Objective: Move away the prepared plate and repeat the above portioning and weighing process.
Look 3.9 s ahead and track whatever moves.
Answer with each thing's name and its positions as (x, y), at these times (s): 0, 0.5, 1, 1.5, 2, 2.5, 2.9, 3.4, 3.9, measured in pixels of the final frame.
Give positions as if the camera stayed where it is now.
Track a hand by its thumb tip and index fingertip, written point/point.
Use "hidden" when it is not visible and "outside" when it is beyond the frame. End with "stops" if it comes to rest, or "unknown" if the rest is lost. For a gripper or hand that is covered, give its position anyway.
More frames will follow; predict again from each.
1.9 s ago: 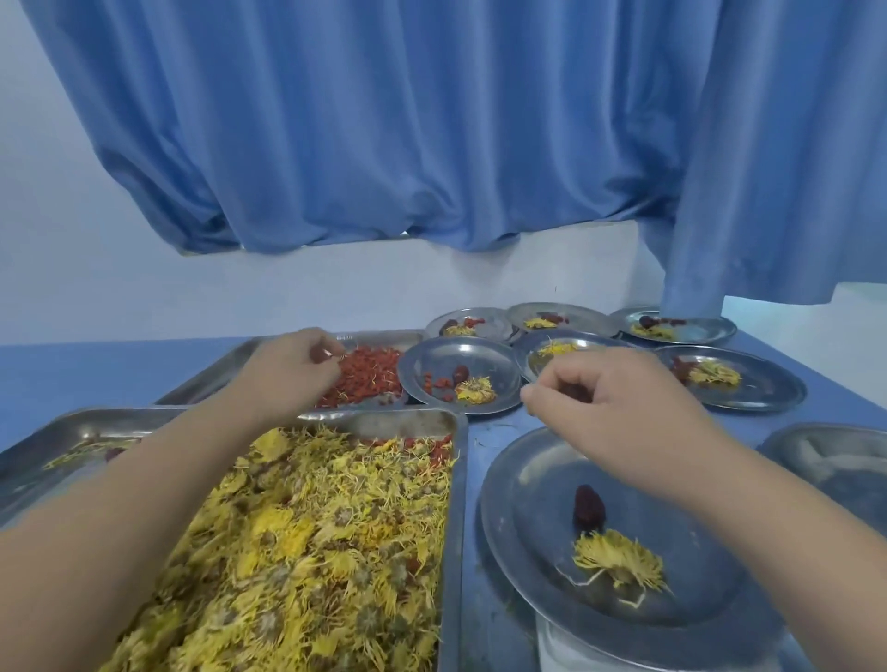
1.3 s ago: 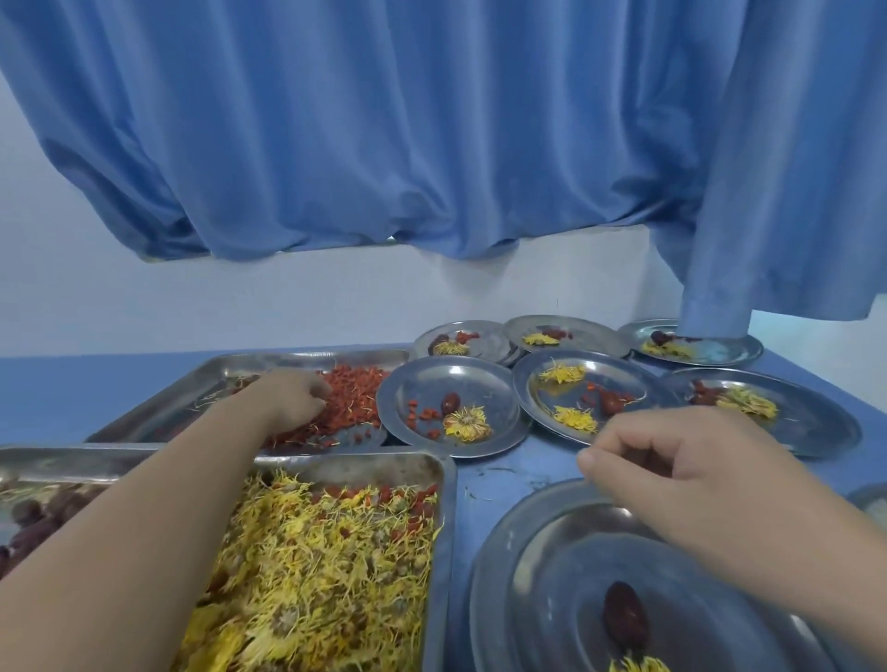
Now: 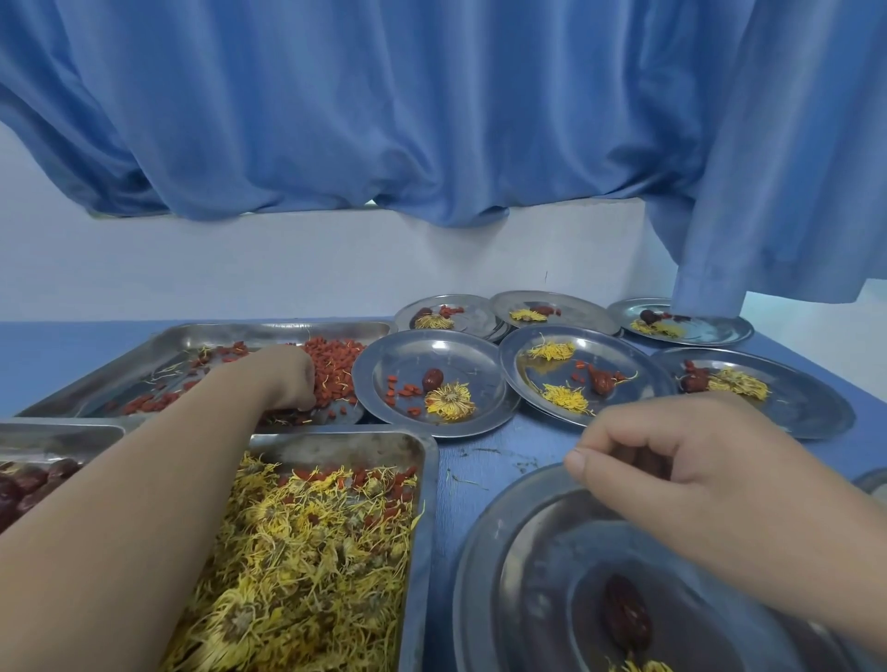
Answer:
pinch of red goji berries: (305, 398) (290, 371) (282, 371) (361, 361) (588, 515) (599, 648) stops
left hand: (300, 399)/(298, 402) (296, 372)/(291, 371) (282, 376)/(286, 375) (365, 363)/(368, 352) (573, 496)/(593, 463) (561, 537)/(611, 516) (601, 510)/(563, 551) (599, 503)/(618, 523) (531, 488)/(525, 455)
right hand: (566, 465)/(586, 476) (568, 469)/(585, 489) (568, 462)/(612, 501) (636, 430)/(658, 473) outside outside outside outside outside

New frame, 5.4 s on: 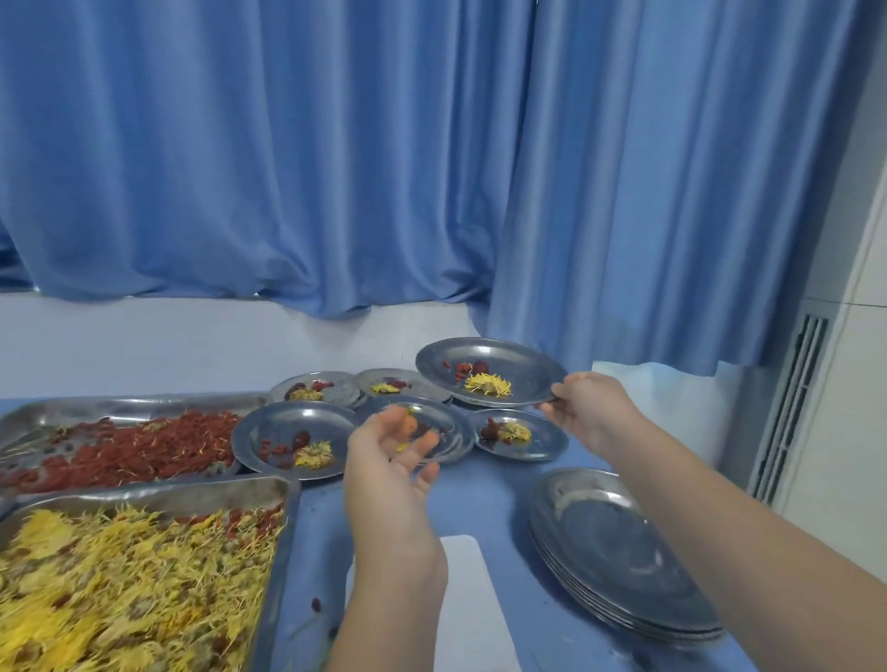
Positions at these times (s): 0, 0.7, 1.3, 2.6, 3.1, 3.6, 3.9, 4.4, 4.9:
round steel plate: (491, 371) (511, 414) (510, 422) (517, 444) stops
round steel plate: (631, 545) (631, 545) (631, 545) (631, 545) (631, 534) (628, 531) (581, 492) (430, 564) (420, 597)
pinch of red goji berries: (460, 370) (492, 414) (493, 417) hidden (492, 431) stops
left hand: (384, 416)/(406, 409) (369, 434)/(402, 427) (384, 434)/(409, 428) (496, 441)/(519, 449) (278, 547)/(295, 545) (259, 591)/(278, 573) (254, 576)/(268, 563) (206, 559)/(231, 558) (220, 563)/(242, 567)
right hand: (556, 389)/(560, 382) (557, 431)/(550, 422) (553, 449)/(555, 453) (585, 553)/(580, 555) (604, 608)/(638, 629) (605, 576)/(614, 594) (601, 539)/(591, 540) (489, 611)/(461, 607) outside

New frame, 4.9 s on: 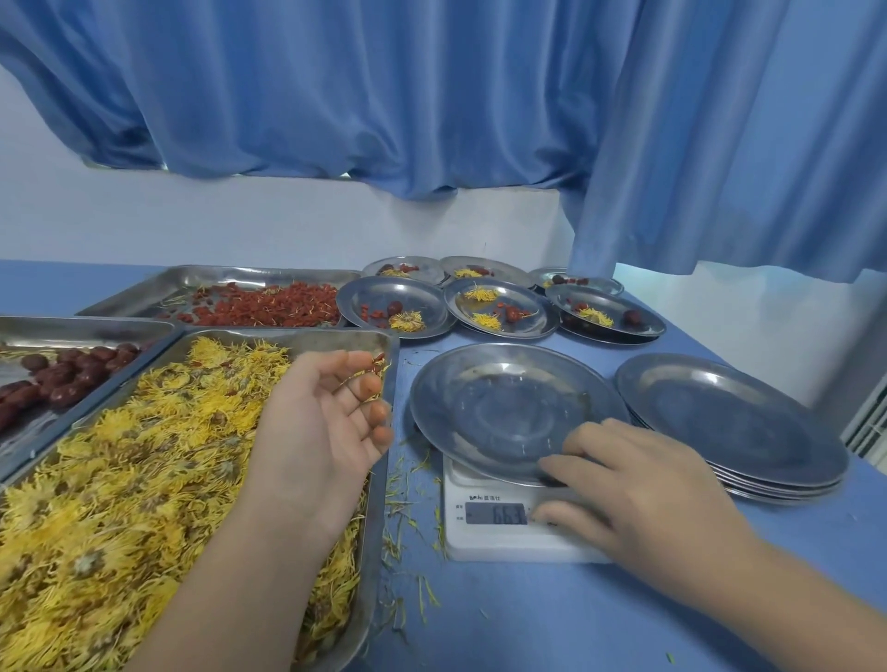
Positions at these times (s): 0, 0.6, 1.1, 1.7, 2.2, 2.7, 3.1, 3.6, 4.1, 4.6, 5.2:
yellow dried chrysanthemum flowers: hidden hidden hidden hidden hidden hidden (219, 408) (223, 386) (236, 389) (226, 342) (369, 367)
left hand: (355, 357)/(372, 362) (373, 372)/(392, 373) (386, 375)/(403, 376) (399, 380)/(415, 381) (221, 321)/(244, 324) (197, 329)/(224, 357) (203, 394)/(228, 399) (233, 396)/(240, 378) (265, 414)/(235, 393) (262, 355)/(242, 353) (392, 364)/(374, 366)
right hand: (539, 493)/(558, 484) (604, 550)/(585, 513) (584, 543)/(597, 521) (562, 436)/(604, 474) (543, 465)/(564, 498) (544, 469)/(566, 506) (539, 477)/(556, 510) (541, 481)/(558, 511) (538, 483)/(560, 516) (549, 470)/(574, 506) (558, 448)/(600, 490)

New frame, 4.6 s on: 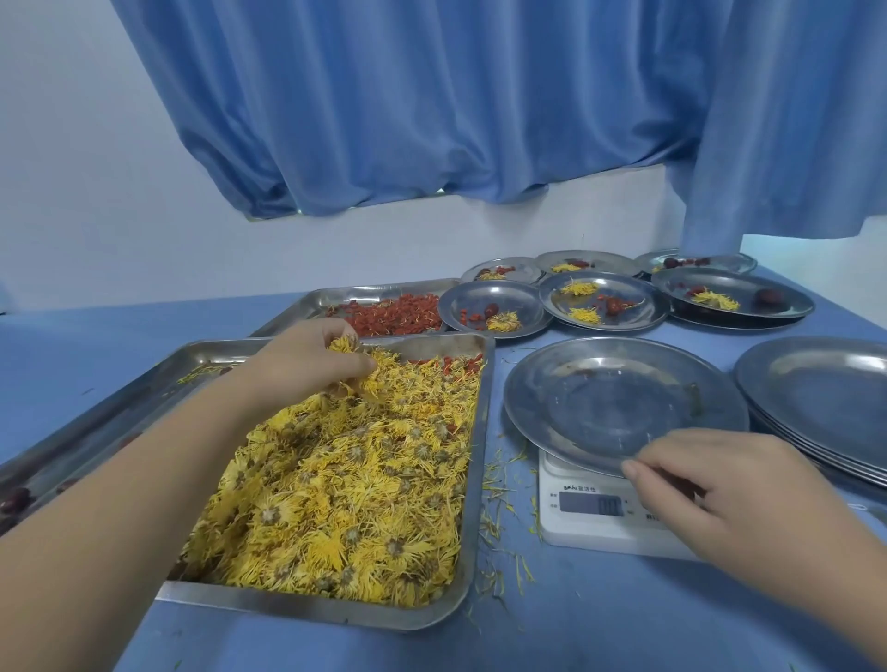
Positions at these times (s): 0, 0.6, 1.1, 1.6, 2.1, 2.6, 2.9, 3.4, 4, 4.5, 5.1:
yellow dried chrysanthemum flowers: (349, 352) (462, 367) (601, 409) stops
dark red date: hidden hidden hidden hidden hidden (244, 395) (329, 349) (553, 369) (569, 407) stops
left hand: (376, 361)/(361, 360) (481, 363)/(464, 366) (637, 386)/(611, 391) (449, 363)/(455, 380) (250, 369)/(264, 378) (246, 395)/(249, 401) (339, 339)/(345, 354) (573, 375)/(563, 376) (460, 276)/(460, 292) (399, 302)/(401, 315) (420, 327)/(413, 332)
right hand: (637, 462)/(670, 499) (650, 441)/(700, 485) (685, 421)/(712, 460) (596, 453)/(639, 496) (521, 436)/(560, 476) (537, 429)/(561, 470) (588, 404)/(621, 454) (664, 365)/(714, 422) (560, 283)/(599, 306) (583, 279)/(603, 303) (600, 263)/(617, 284)

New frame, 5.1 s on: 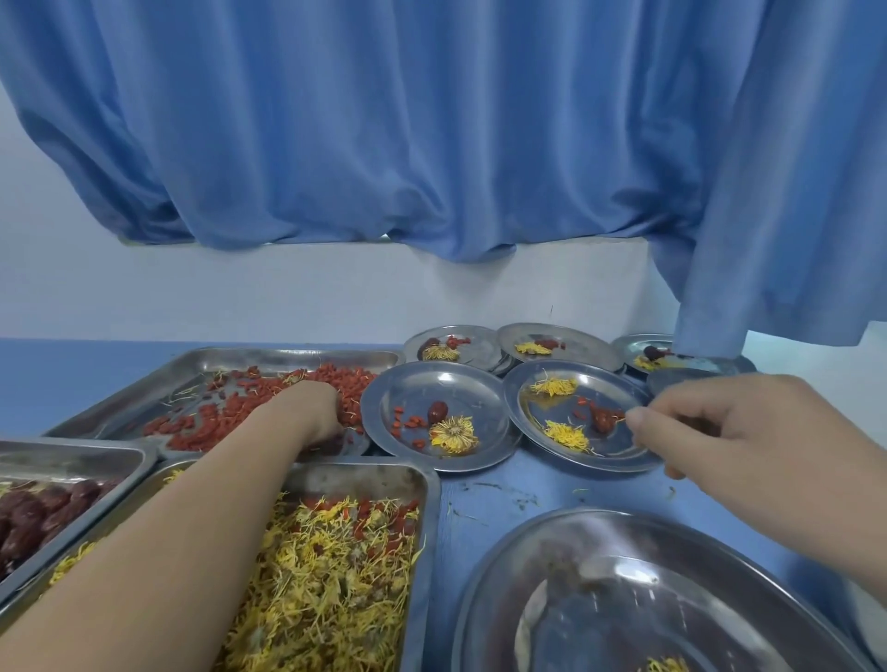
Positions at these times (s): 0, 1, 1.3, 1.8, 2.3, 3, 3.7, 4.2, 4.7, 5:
pinch of red goji berries: hidden (319, 404) (320, 402) (454, 451) (607, 591) (629, 646) stops
left hand: (337, 425)/(325, 431) (314, 405)/(319, 410) (312, 406)/(323, 408) (454, 462)/(470, 455) (565, 567)/(636, 582) (601, 562)/(615, 562) (596, 570)/(641, 556) (628, 584)/(662, 573) (622, 589)/(672, 588) (474, 610)/(501, 577)
right hand: (634, 410)/(653, 439) (648, 405)/(664, 441) (655, 393)/(684, 451) (692, 376)/(725, 449) outside outside outside outside outside outside

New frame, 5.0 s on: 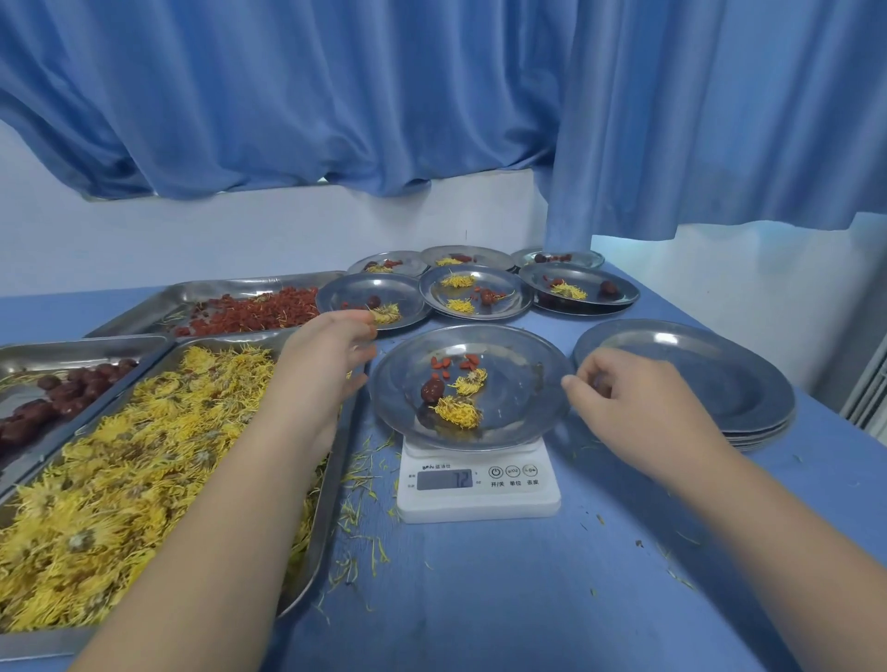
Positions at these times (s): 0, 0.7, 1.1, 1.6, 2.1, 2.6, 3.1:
round steel plate: (471, 385) (472, 381) (468, 320) (447, 271) (465, 279) stops
yellow dried chrysanthemum flowers: (462, 402) (463, 394) (460, 335) (435, 279) (454, 286) stops
dark red date: (432, 392) (432, 386) (427, 327) (416, 272) (437, 278) stops
pinch of red goji berries: (453, 364) (451, 361) (440, 304) (433, 259) (457, 273) stops
left hand: (366, 324)/(378, 313) (375, 322)/(387, 316) (336, 307)/(353, 296) (305, 308)/(317, 304) (301, 312)/(315, 305) (302, 309)/(321, 305) (305, 315)/(327, 310)
right hand: (568, 376)/(581, 398) (559, 388)/(564, 395) (548, 330)/(563, 329) (499, 283)/(503, 269) (505, 284)/(510, 282) (481, 294)/(489, 290) (488, 288)/(497, 289)

